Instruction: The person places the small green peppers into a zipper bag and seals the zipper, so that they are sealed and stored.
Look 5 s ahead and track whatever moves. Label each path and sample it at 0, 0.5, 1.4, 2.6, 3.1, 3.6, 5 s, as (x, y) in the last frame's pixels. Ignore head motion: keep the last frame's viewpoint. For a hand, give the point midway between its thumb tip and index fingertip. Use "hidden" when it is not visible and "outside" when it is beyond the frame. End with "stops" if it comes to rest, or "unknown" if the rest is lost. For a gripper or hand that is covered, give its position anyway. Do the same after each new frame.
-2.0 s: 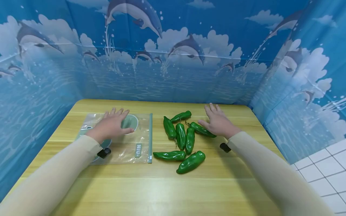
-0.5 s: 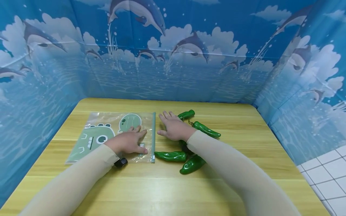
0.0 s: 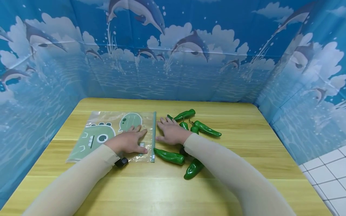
left hand: (153, 140) (155, 141) (157, 141) (158, 133) (157, 137) (156, 138) (149, 134)

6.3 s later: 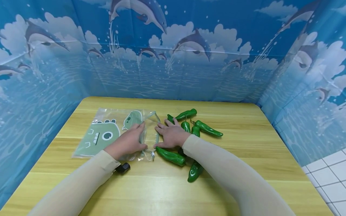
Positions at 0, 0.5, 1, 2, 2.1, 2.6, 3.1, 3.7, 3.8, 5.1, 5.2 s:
slender green pepper: (171, 157) (171, 157) (171, 157) (171, 157) (171, 157) (171, 157) (171, 157) (171, 157) (171, 157) (159, 135) (158, 134)

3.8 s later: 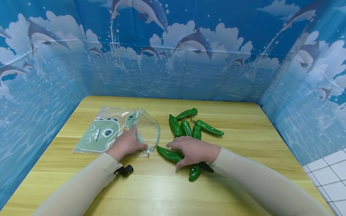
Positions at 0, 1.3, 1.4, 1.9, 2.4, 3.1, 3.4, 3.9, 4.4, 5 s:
slender green pepper: (171, 155) (160, 135) (159, 134) (155, 133) (154, 135) (151, 137) (150, 139) (149, 140) stops
right hand: (176, 156) (168, 136) (167, 135) (163, 134) (161, 135) (160, 136) (158, 138) stops

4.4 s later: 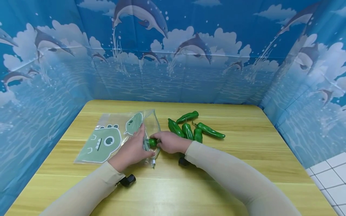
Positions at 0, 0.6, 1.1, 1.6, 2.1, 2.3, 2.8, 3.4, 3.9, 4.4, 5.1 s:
slender green pepper: (150, 143) (148, 144) (148, 142) (146, 143) (144, 143) (145, 143) (120, 147) stops
right hand: (159, 141) (158, 143) (160, 144) (160, 144) (160, 145) (158, 146) (159, 150) (167, 133) (185, 137) (198, 158) (198, 158)

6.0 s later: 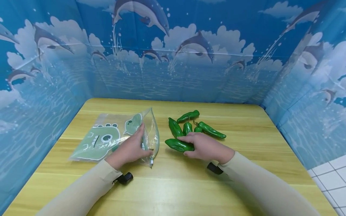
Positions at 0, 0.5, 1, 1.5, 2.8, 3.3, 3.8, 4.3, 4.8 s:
clear zipper bag with green dinosaur print: (118, 136) (122, 137) (125, 137) (126, 137) (126, 137) (125, 137) (123, 137) stops
plump green pepper: (180, 145) (166, 142) (160, 144) (156, 147) (154, 147) (153, 146) (151, 144) (149, 143) (147, 142)
right hand: (186, 146) (173, 143) (166, 144) (163, 146) (163, 146) (163, 145) (161, 142) stops

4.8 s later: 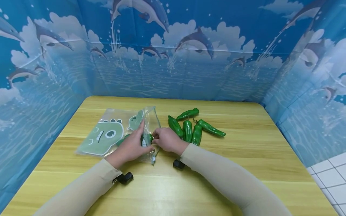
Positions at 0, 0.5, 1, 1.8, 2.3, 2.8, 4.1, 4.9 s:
plump green pepper: (146, 140) (143, 140) (126, 137) stops
tapered green pepper with curved stem: (211, 128) (211, 128) (211, 128) (211, 128) (207, 127) (209, 127) (209, 127) (213, 120)
right hand: (158, 139) (157, 138) (169, 128) (204, 115) (210, 124) (212, 127) (213, 127) (217, 120)

